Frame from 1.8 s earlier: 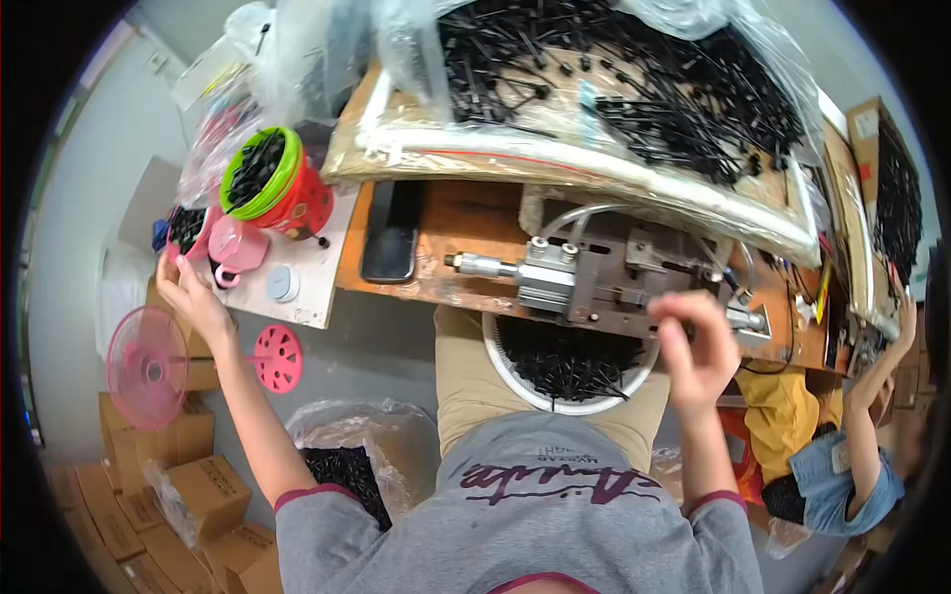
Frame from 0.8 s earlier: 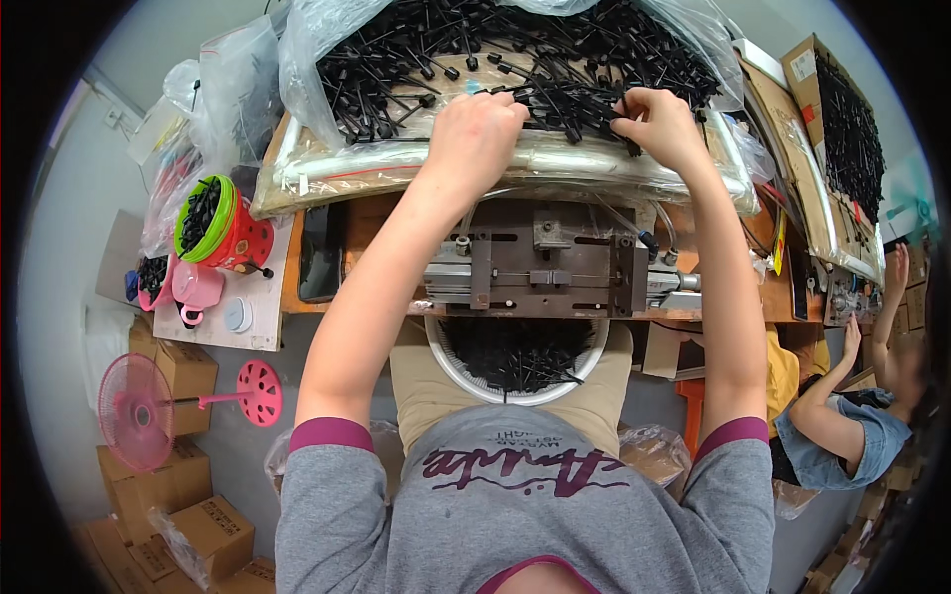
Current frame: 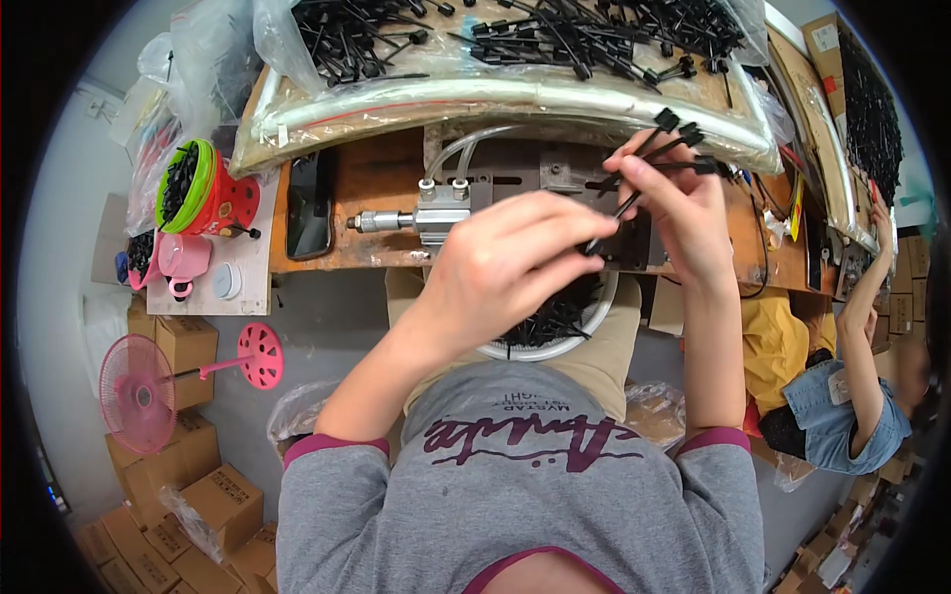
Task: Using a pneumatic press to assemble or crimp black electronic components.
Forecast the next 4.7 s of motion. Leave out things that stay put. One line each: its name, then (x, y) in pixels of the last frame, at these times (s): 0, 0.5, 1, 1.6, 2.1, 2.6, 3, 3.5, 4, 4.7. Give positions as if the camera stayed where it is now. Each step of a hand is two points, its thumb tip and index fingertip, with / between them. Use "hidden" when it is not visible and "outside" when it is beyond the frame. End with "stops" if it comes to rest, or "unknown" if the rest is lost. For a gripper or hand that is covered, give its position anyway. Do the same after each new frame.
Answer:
bunch of black plastic stems: (666, 146) (705, 225) (673, 280) (632, 295) (648, 303) (606, 299) (669, 278) (629, 269) (560, 212) (562, 234)
black plastic stem with cap: (612, 220) (560, 219) (561, 215) hidden hidden hidden hidden hidden hidden hidden
black plastic stem with cap: hidden hidden hidden (563, 235) (561, 214) (560, 226) hidden hidden hidden hidden
black plastic stem with cap: hidden hidden hidden hidden hidden (600, 279) (562, 218) (562, 214) hidden hidden
left hand: (585, 257)/(606, 225) (552, 287)/(557, 268) (552, 283)/(559, 262) (564, 301)/(571, 271) (556, 284)/(559, 263) (597, 322)/(602, 283) (562, 288)/(564, 267) (561, 284)/(562, 262) (477, 44)/(494, 28) outside
right hand: (630, 159)/(624, 145) (673, 210)/(661, 199) (646, 240)/(650, 222) (624, 261)/(618, 222) (627, 258)/(638, 243) (600, 294)/(597, 245) (617, 281)/(658, 223) (599, 292)/(623, 268) (561, 285)/(571, 274) (552, 269)/(567, 236)

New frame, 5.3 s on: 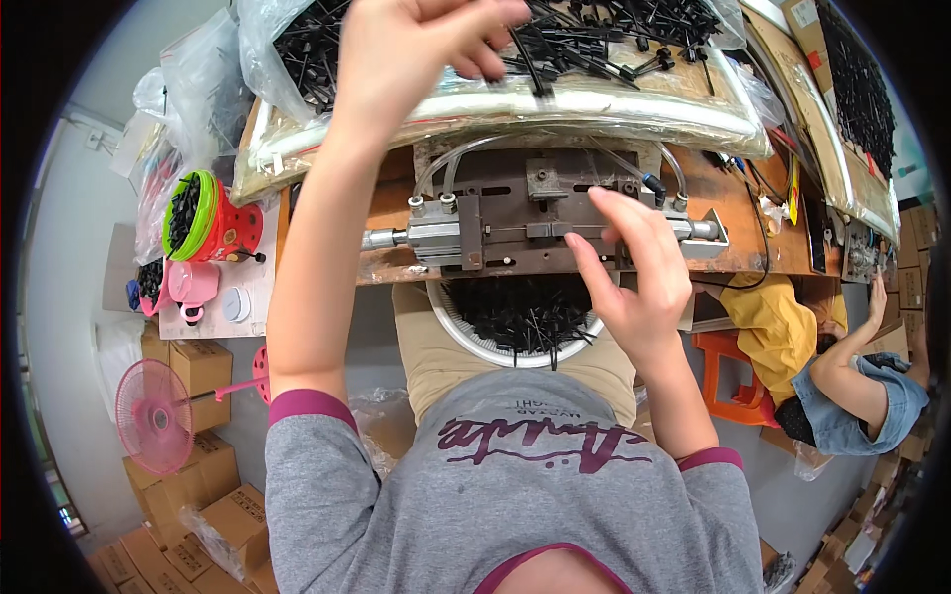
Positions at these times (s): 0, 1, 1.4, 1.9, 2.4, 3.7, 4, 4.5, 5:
black plastic stem with cap: (529, 62) (548, 215) (547, 242) hidden hidden hidden hidden hidden hidden
black plastic stem with cap: hidden (479, 166) (527, 202) (551, 218) (552, 212) hidden hidden hidden hidden
bunch of black plastic stems: hidden hidden hidden hidden (637, 15) (590, 267) (592, 304) (610, 298) (631, 275)
black plastic stem with cap: hidden hidden hidden hidden hidden hidden (564, 240) (544, 240) (550, 219)
left hand: (517, 23)/(505, 26) (464, 181)/(502, 159) (510, 260)/(512, 201) (555, 290)/(552, 272) (554, 289)/(553, 270) (564, 265)/(572, 214) (568, 292)/(576, 248) (547, 303)/(555, 268) (551, 289)/(555, 268)
right hand: (576, 243)/(593, 199) (551, 284)/(552, 270) (572, 202)/(587, 182) (586, 53)/(581, 21) (609, 37)/(623, 32) (562, 221)/(544, 247) (565, 253)/(557, 289) (592, 260)/(577, 284) (621, 280)/(610, 271)

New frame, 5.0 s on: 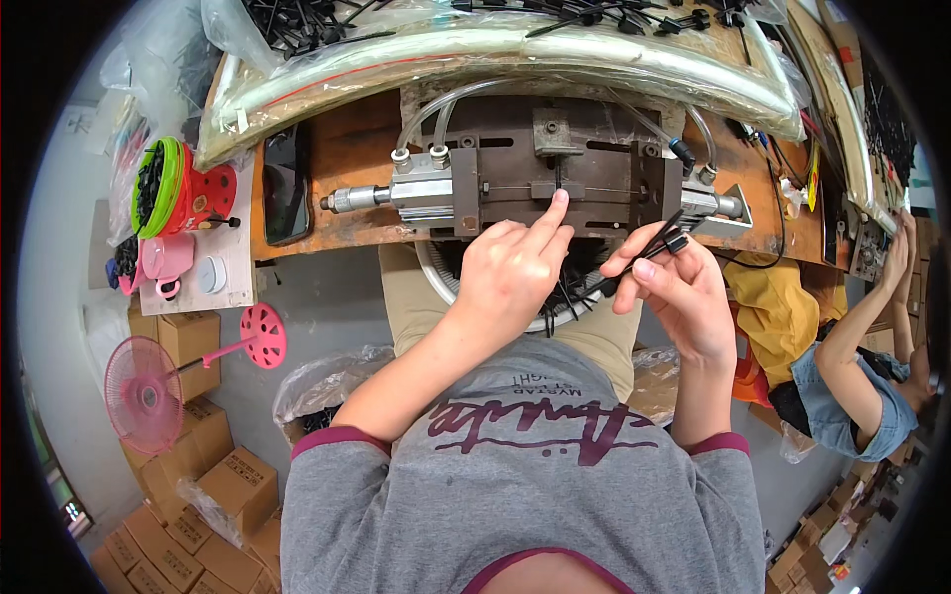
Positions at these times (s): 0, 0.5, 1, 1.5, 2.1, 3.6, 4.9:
bunch of black plastic stems: (651, 252) (656, 223) (699, 238) (670, 238) (566, 183) hidden hidden
black plastic stem with cap: (636, 260) (616, 257) (563, 189) (560, 177) hidden hidden hidden
left hand: (555, 255)/(561, 233) (593, 294)/(597, 239) (570, 279)/(567, 249) (564, 256)/(561, 236) (549, 326)/(546, 302) (553, 353)/(532, 355) (513, 294)/(530, 268)
right hand: (640, 257)/(627, 245) (653, 224)/(630, 234) (685, 229)/(661, 198) (671, 257)/(675, 209) (573, 263)/(576, 242) unknown

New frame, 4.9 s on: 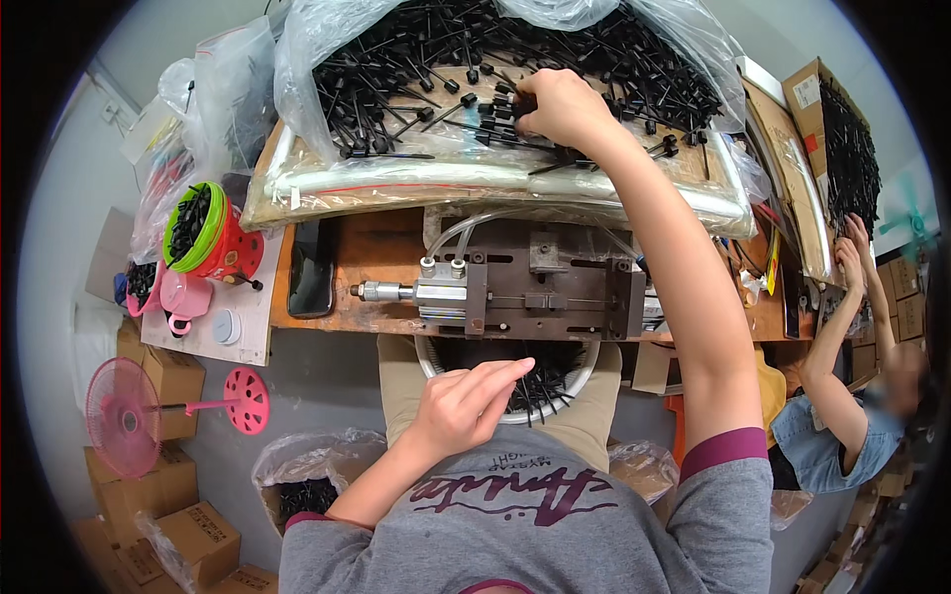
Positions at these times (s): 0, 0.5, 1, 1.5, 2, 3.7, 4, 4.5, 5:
bunch of black plastic stems: (523, 104) (574, 62) (649, 92) (612, 309) (636, 311) (634, 338) (620, 359) (661, 335) (636, 342)
black plastic stem with cap: hidden hidden hidden hidden (559, 347) (546, 295) hidden hidden hidden
black plastic stem with cap: hidden hidden hidden hidden hidden hidden (561, 360) (540, 296) (543, 290)
left hand: (505, 383)/(522, 361) (508, 384)/(525, 360) (509, 382)/(525, 356) (523, 308)/(532, 278) (546, 377)/(546, 339) (557, 358)/(552, 341) (532, 379)/(548, 350) (538, 359)/(541, 341) (539, 355)/(542, 335)
right hand: (525, 123)/(522, 101) (551, 84)/(567, 75) (614, 95)/(611, 89) (590, 307)/(593, 293) (602, 311)/(611, 295) (596, 337)/(604, 324) (581, 355)/(586, 343) (644, 322)/(635, 317) (613, 327)/(621, 313)

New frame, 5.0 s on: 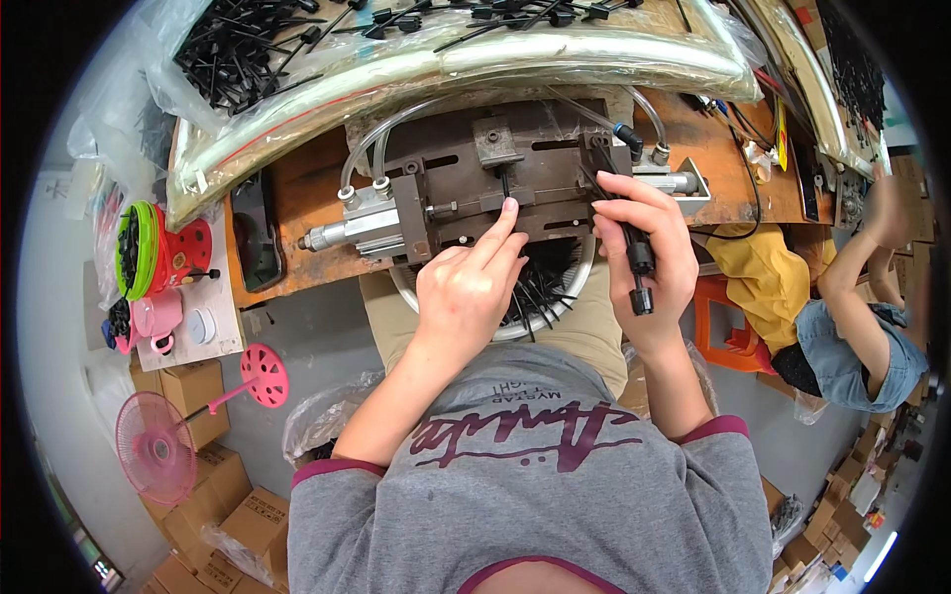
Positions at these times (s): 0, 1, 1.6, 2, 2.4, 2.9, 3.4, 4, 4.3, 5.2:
bunch of black plastic stems: (632, 238) (631, 230) (643, 241) (619, 257) (606, 259) (573, 214) (613, 256) (571, 202) hidden hidden
black plastic stem with cap: hidden (500, 211) (511, 187) (512, 186) (519, 265) hidden hidden (483, 320) hidden hidden
black plastic stem with cap: hidden hidden hidden hidden hidden (534, 300) (510, 190) (507, 205) hidden hidden
left hand: (518, 265)/(515, 241) (525, 280)/(520, 250) (521, 264)/(519, 241) (522, 265)/(521, 242) (507, 335)/(503, 271) (541, 339)/(535, 290) (520, 266)/(521, 246) (545, 304)/(547, 257) (512, 274)/(515, 252) (516, 310)/(501, 268)
right hand: (598, 220)/(605, 202) (598, 221)/(589, 200) (607, 225)/(617, 208) (596, 231)/(591, 209) (585, 238)/(585, 222) (550, 265)/(532, 224) (604, 233)/(606, 222) (562, 250)/(562, 233) (592, 240)/(601, 186) (536, 265)/(532, 247)

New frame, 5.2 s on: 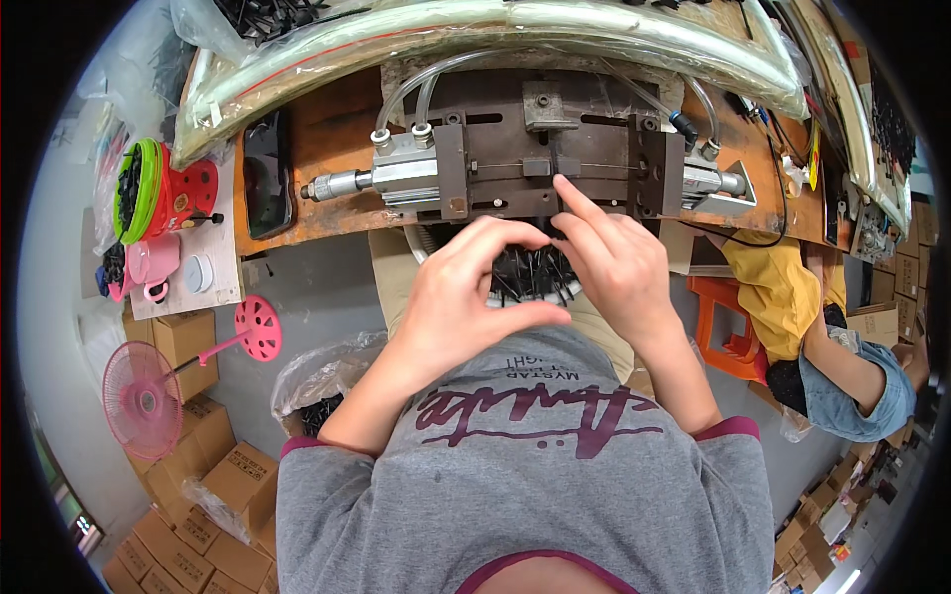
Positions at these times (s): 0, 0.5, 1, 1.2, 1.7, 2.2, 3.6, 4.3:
black plastic stem with cap: hidden (504, 263) (546, 239) (556, 149) hidden hidden hidden hidden
left hand: (548, 285)/(536, 238) (501, 263)/(547, 277) (530, 262)/(541, 289) (550, 188)/(538, 205) outside unknown
right hand: (568, 240)/(568, 221) (554, 231)/(552, 213) (558, 184)/(529, 202) (595, 70)/(554, 95) unknown

